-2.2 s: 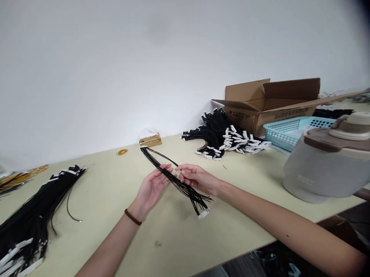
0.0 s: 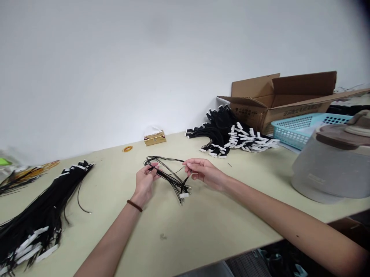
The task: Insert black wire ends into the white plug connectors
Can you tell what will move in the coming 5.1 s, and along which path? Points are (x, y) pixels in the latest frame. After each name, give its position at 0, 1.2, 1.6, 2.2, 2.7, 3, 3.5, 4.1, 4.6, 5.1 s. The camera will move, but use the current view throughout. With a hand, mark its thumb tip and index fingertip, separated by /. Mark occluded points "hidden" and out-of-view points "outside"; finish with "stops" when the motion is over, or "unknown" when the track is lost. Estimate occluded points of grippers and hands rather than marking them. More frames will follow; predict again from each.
black wire harness with white connectors: (166, 175) (168, 181) (169, 187) (177, 197) (169, 191) (173, 191) (174, 190) (180, 198) (188, 200) (190, 203)
left hand: (160, 167)/(158, 164) (174, 177)/(176, 171) (180, 177)/(184, 180) (180, 182)/(186, 181) (156, 165)/(147, 164) (150, 161)/(154, 168) (156, 164)/(162, 168) (180, 173)/(182, 174) (193, 181)/(194, 182) (195, 185)/(200, 195)
right hand: (187, 165)/(183, 166) (183, 175)/(179, 168) (185, 169)/(180, 171) (179, 183)/(178, 170) (199, 165)/(191, 153) (201, 161)/(193, 156) (202, 160)/(194, 161) (197, 150)/(188, 160) (193, 153)/(185, 164) (186, 163)/(184, 172)

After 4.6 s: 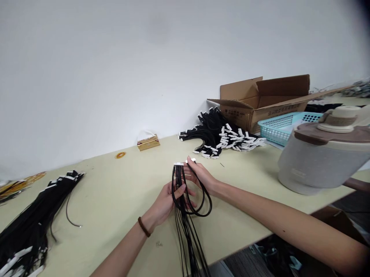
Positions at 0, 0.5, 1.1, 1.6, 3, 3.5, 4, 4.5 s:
black wire harness with white connectors: (183, 205) (185, 207) (190, 206) (191, 208) (191, 205) (193, 204) (197, 201) (195, 202)
left hand: (187, 184)/(189, 185) (190, 188)/(194, 198) (177, 179)/(176, 178) (196, 207)/(200, 204) (188, 193)/(194, 192) (186, 196)/(188, 190) (170, 181)/(176, 182) (170, 173)/(168, 165)
right hand: (186, 157)/(178, 168) (180, 167)/(178, 176) (182, 164)/(189, 171) (186, 162)/(189, 167) (188, 164)/(186, 170) (190, 164)/(188, 168) (189, 165)/(188, 168) (183, 169)/(186, 176)

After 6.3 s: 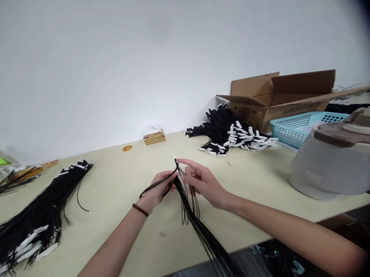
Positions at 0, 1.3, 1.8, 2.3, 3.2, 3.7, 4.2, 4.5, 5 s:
black wire harness with white connectors: (185, 200) (185, 199) (178, 196) (179, 192) (183, 188) (187, 190) (186, 192) (184, 191) (181, 189)
left hand: (179, 174)/(178, 178) (177, 169)/(178, 177) (169, 166)/(169, 171) (168, 166)/(170, 169) (173, 168)/(174, 171) (178, 172)/(176, 172) (177, 172)/(176, 172) (173, 170)/(171, 170) (172, 171)/(172, 171)
right hand: (180, 178)/(176, 161) (183, 170)/(176, 164) (184, 176)/(181, 173) (196, 155)/(198, 160) (193, 157)/(190, 144) (183, 176)/(181, 177) (182, 182)/(178, 182) (182, 180)/(173, 181) (216, 135)/(212, 132)

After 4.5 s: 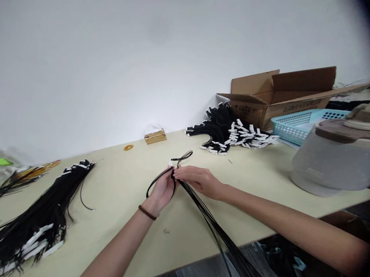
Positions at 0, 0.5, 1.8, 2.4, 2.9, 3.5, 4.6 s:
left hand: (175, 168)/(174, 167) (174, 168)/(174, 169) (177, 168)/(178, 169) (176, 166)/(179, 168) (175, 165)/(180, 167) (182, 170)/(184, 173) (180, 171)/(180, 172)
right hand: (185, 178)/(175, 178) (217, 132)/(213, 129) (192, 165)/(191, 169) (191, 167)/(192, 171) (189, 167)/(192, 171) (188, 171)/(187, 173) (185, 181)/(182, 181)

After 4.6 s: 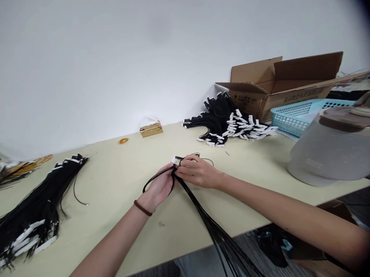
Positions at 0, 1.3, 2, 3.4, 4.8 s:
black wire harness with white connectors: (185, 186) (178, 182) (181, 183) (185, 187) (181, 183)
left hand: (176, 166)/(176, 166) (168, 162)/(167, 162) (170, 160)/(173, 162) (176, 161)/(177, 168) (173, 161)/(176, 163)
right hand: (181, 175)/(178, 176) (202, 138)/(200, 142) (187, 162)/(188, 169) (184, 164)/(184, 167) (197, 147)/(196, 145)

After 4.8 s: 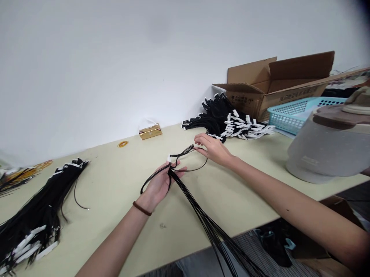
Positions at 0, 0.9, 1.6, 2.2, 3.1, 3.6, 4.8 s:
left hand: (172, 163)/(175, 164) (171, 162)/(175, 164) (175, 165)/(175, 166) (175, 165)/(174, 167) (167, 163)/(166, 163) (169, 164)/(168, 164) (174, 164)/(177, 165)
right hand: (196, 148)/(195, 146) (195, 151)/(190, 146) (181, 174)/(177, 174) (180, 176)/(177, 174) (200, 138)/(198, 144) unknown

